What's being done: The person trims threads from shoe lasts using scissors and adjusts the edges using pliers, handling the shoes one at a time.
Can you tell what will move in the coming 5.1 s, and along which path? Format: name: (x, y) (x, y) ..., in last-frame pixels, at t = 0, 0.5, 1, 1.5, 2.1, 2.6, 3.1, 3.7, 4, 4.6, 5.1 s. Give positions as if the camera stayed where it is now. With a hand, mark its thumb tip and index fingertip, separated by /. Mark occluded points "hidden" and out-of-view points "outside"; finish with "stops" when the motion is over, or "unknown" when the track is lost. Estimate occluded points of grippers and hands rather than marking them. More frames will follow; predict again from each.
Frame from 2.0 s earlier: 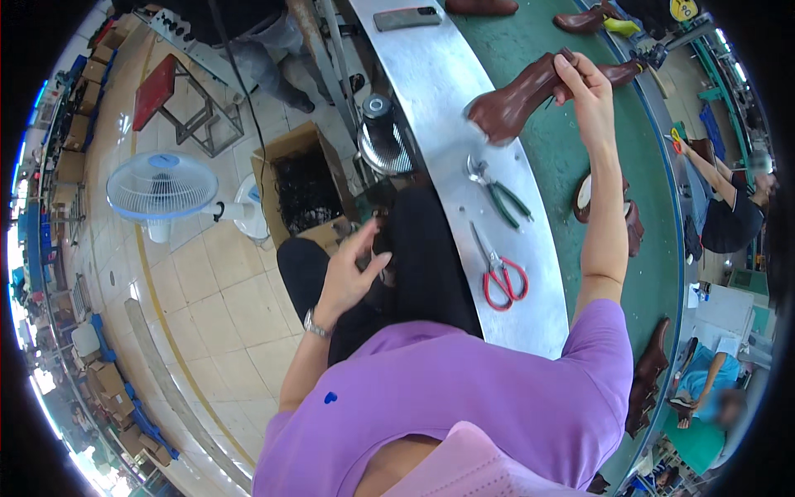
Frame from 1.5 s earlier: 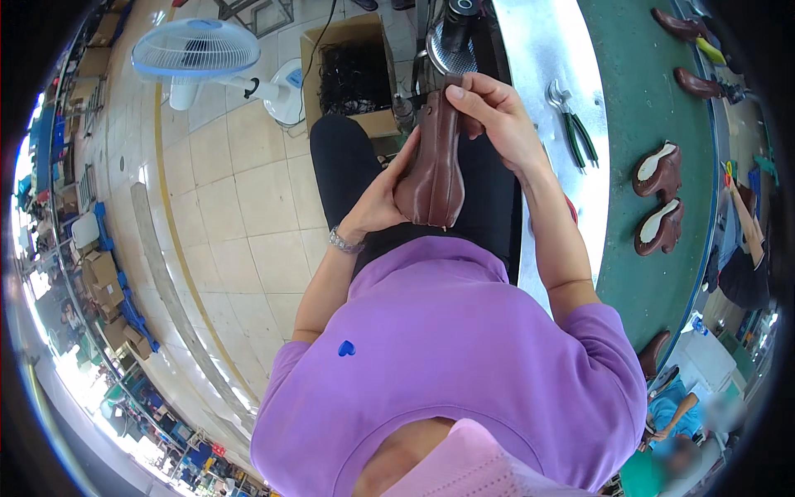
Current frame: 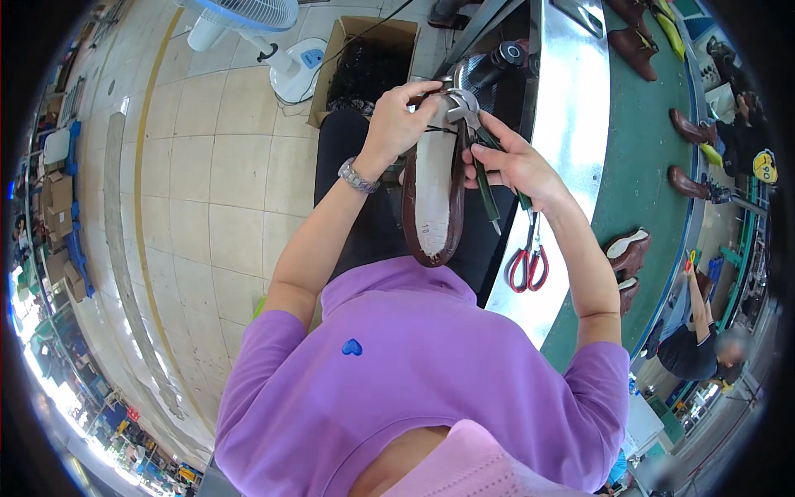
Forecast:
brown leather boot on a last: (434, 181) (434, 181) (437, 179) (433, 177) (435, 178) (426, 202) (427, 205) (418, 167) (364, 153) (416, 178) (432, 176)
green-handled pliers: (481, 147) (477, 149) (459, 101) (471, 88) (484, 180) (468, 206) (471, 211) (536, 177) (575, 187) (572, 194) (572, 194)
red-handled scissors: (528, 255) (528, 255) (528, 255) (528, 255) (528, 255) (528, 255) (528, 255) (528, 255) (528, 255) (522, 242) (468, 216)
black tie thread: (437, 129) (437, 129) (437, 129) (437, 129) hidden hidden hidden (411, 179) (345, 117) (431, 128) (437, 125)
left hand: (438, 102)/(435, 85) (446, 89)/(448, 95) (440, 100)/(445, 91) (441, 169)/(423, 127) (421, 237)/(423, 147) (420, 243)/(420, 155) (446, 242)/(423, 163) (406, 200)/(406, 157) (342, 144)/(353, 136) (428, 150)/(415, 132) (429, 158)/(409, 156)
right hand: (474, 148)/(469, 117) (473, 157)/(477, 118) (481, 122)/(474, 73) (472, 118)/(477, 62) (434, 234)/(465, 171) (429, 264)/(446, 211) (423, 259)/(445, 210) (506, 190)/(540, 159) (559, 211)/(576, 195) (519, 254)/(510, 244) (483, 209)/(449, 237)

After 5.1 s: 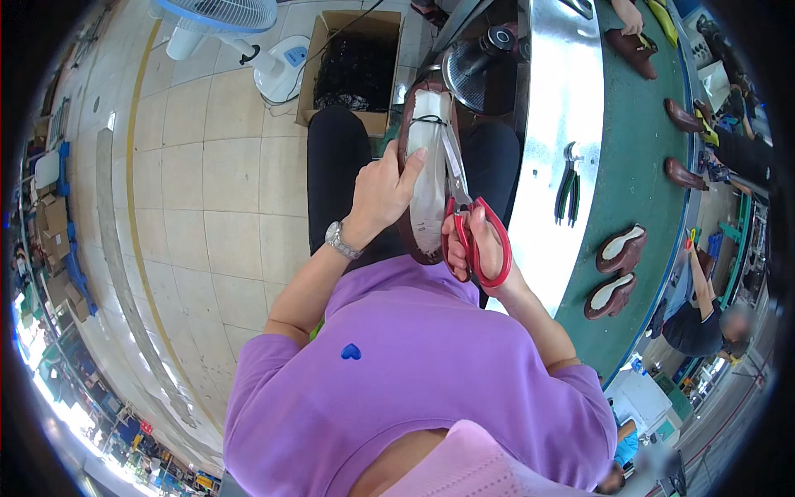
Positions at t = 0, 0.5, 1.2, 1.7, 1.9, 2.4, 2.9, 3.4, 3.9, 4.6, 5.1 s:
brown leather boot on a last: (427, 171) (427, 171) (434, 174) (438, 168) (443, 166) (452, 161) (455, 164) (449, 165) (452, 168) (451, 160) (467, 152)
green-handled pliers: (569, 181) (569, 181) (572, 167) (571, 166) (503, 148) (445, 193) (448, 112) (417, 134) (406, 152) (394, 258) (479, 214)
red-handled scissors: (467, 214) (521, 230) (531, 225) stops
black tie thread: (429, 119) (434, 120) (302, 104) hidden hidden hidden hidden hidden hidden hidden hidden
left hand: (422, 154)/(402, 152) (430, 124)/(422, 96) (328, 86)/(315, 72) (411, 136)/(385, 122) (427, 174)/(399, 177) (424, 173)/(422, 154) (447, 144)/(440, 117) (441, 149)/(435, 118) (420, 168)/(423, 143) (440, 240)/(449, 215) (462, 256)/(457, 232)
right hand: (481, 204)/(448, 234) (504, 235)/(515, 240) (561, 170)/(577, 166) (569, 163)/(572, 143) (515, 177)/(509, 125) (480, 203)/(450, 161) (481, 139)/(451, 85) (476, 149)/(434, 114) (469, 172)/(429, 132) (469, 240)/(403, 242) (517, 228)/(490, 197)

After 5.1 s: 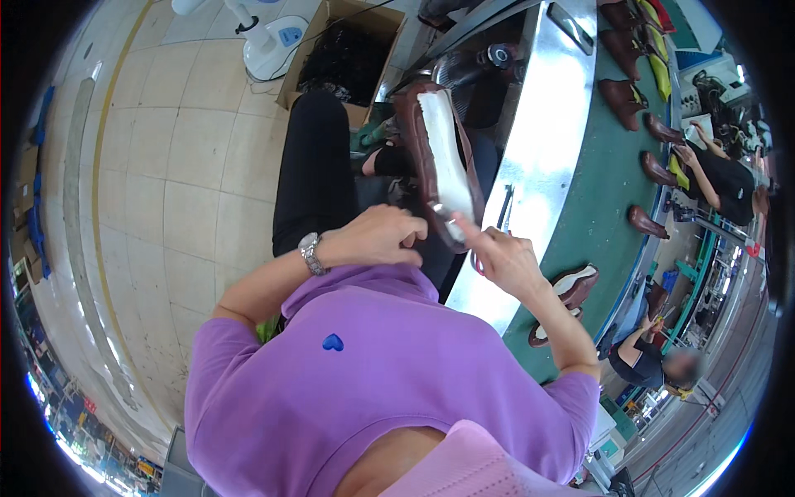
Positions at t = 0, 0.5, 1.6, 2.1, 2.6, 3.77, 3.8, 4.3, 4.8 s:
brown leather boot on a last: (441, 162) (484, 131) (460, 130) (463, 129) (465, 126) (470, 117) (470, 117) (476, 118) (442, 162)
green-handled pliers: (452, 225) (521, 189) (529, 156) (529, 155) (504, 151) (475, 104) (476, 104) (471, 104) (499, 165)
left hand: (424, 263)/(421, 238) (513, 108)/(492, 105) (466, 152)/(484, 124) (468, 148)/(482, 123) (471, 147)/(481, 122) (442, 134)/(439, 65) (442, 135)/(438, 62) (442, 134)/(436, 57) (425, 170)/(392, 120)
right hand: (481, 242)/(460, 209) (518, 196)/(524, 167) (530, 155)/(542, 124) (525, 160)/(542, 131) (510, 157)/(525, 118) (475, 128)/(492, 87) (473, 129)/(488, 87) (469, 129)/(486, 93) (497, 181)/(502, 140)

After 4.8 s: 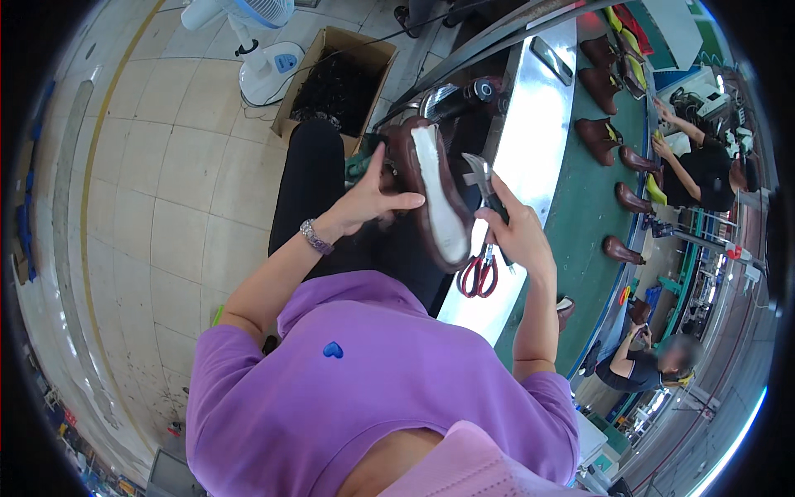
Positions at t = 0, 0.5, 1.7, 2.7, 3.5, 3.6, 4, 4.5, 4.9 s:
brown leather boot on a last: (434, 193) (395, 199) (387, 201) (394, 200) (569, 263) (570, 258) (567, 283) stops
brown leather boot on a last: (598, 140) (598, 140) (598, 140) (598, 140) (598, 140) (598, 140) (598, 140) (591, 162) (591, 183)
green-handled pliers: (488, 195) (442, 148) (510, 228) stops
left hand: (420, 200)/(387, 152) (412, 194)/(406, 160) (368, 256)/(379, 160) (372, 257)/(386, 169) (336, 475)/(373, 465) (331, 460)/(362, 443) (382, 410)/(404, 401) (350, 414)/(378, 405) (439, 315)/(483, 260)
right hand: (487, 210)/(492, 172) (449, 175)/(459, 130) (449, 239)/(464, 204) (415, 237)/(424, 206) (564, 268)/(577, 277) (561, 251)/(576, 255) (566, 145)/(580, 146) (581, 155)/(582, 156) (627, 182)/(621, 181)

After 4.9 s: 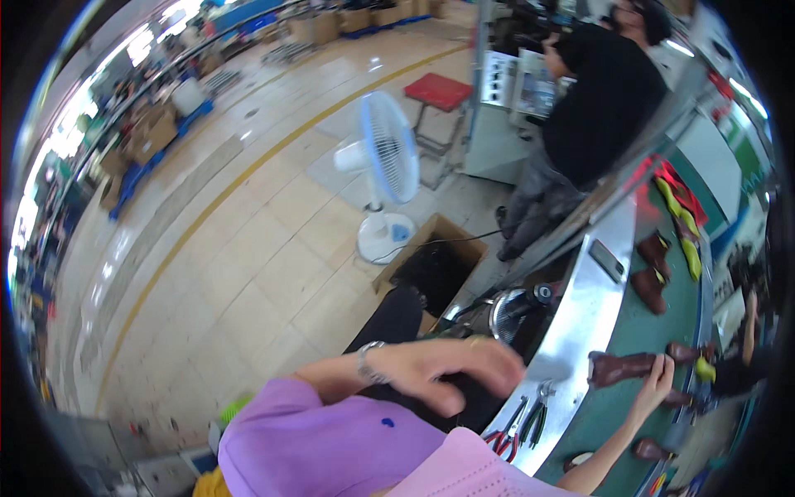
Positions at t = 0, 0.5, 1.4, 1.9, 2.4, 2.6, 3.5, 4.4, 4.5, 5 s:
brown leather boot on a last: (625, 368) (444, 360) (400, 315) (419, 336) (464, 368) (472, 357) (462, 369) stops
green-handled pliers: (537, 416) (537, 416) (537, 416) (537, 416) (537, 416) hidden hidden (537, 381) (511, 373) (502, 365)
black tie thread: hidden hidden hidden (416, 328) hidden hidden hidden (475, 343) stops
left hand: (454, 422)/(499, 398) (431, 390)/(457, 326) (392, 366)/(390, 290) (410, 357)/(421, 327) (482, 355)/(487, 322) (490, 317)/(489, 310) (480, 317)/(478, 316) (473, 319)/(479, 311) stops
right hand: (660, 359)/(655, 361) (512, 328)/(509, 317) (420, 480)/(405, 470) (516, 409)/(515, 405) (499, 321)/(505, 306) (508, 314)/(507, 299) (519, 331)/(517, 323) (534, 383)/(539, 359) (511, 379)/(516, 352) (497, 366)/(508, 341)

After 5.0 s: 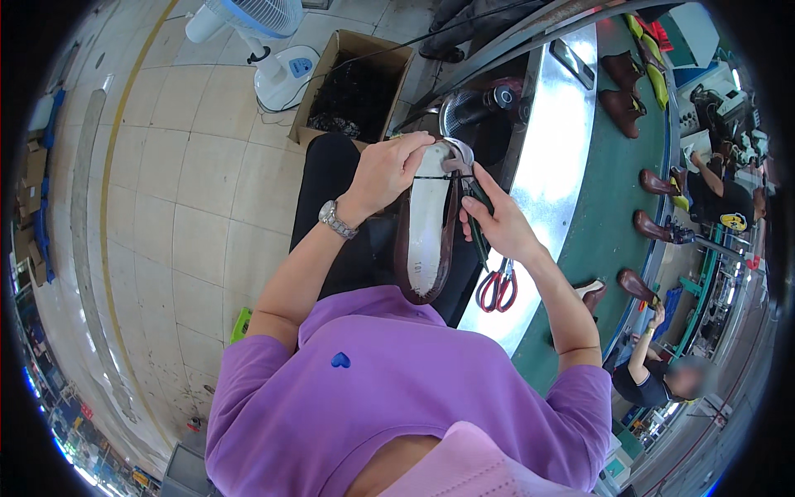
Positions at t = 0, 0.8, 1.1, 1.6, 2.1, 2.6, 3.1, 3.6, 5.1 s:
brown leather boot on a last: (426, 224) (427, 217) (426, 214) (447, 282) (447, 282) (447, 282) (447, 282) (423, 233) (411, 221)
green-handled pliers: (471, 193) (454, 151) (456, 145) hidden hidden hidden (541, 239) stops
red-handled scissors: (499, 282) (499, 282) (499, 282) (499, 282) (494, 283) (489, 285) (483, 286) (454, 271) (507, 304)
left hand: (422, 151)/(430, 140) (420, 150)/(426, 139) (421, 148)/(420, 135) (260, 61)/outside (206, 109)/outside (268, 93)/outside (290, 120)/(385, 25) (421, 219)/(384, 170) (422, 230)/(409, 187)
right hand: (467, 201)/(471, 164) (474, 173)/(462, 124) (472, 168)/(465, 116) (498, 173)/(510, 131) (504, 248)/(535, 228) (510, 284)/(516, 263) (512, 315)/(458, 291) (454, 273)/(447, 299) (449, 207)/(453, 184)

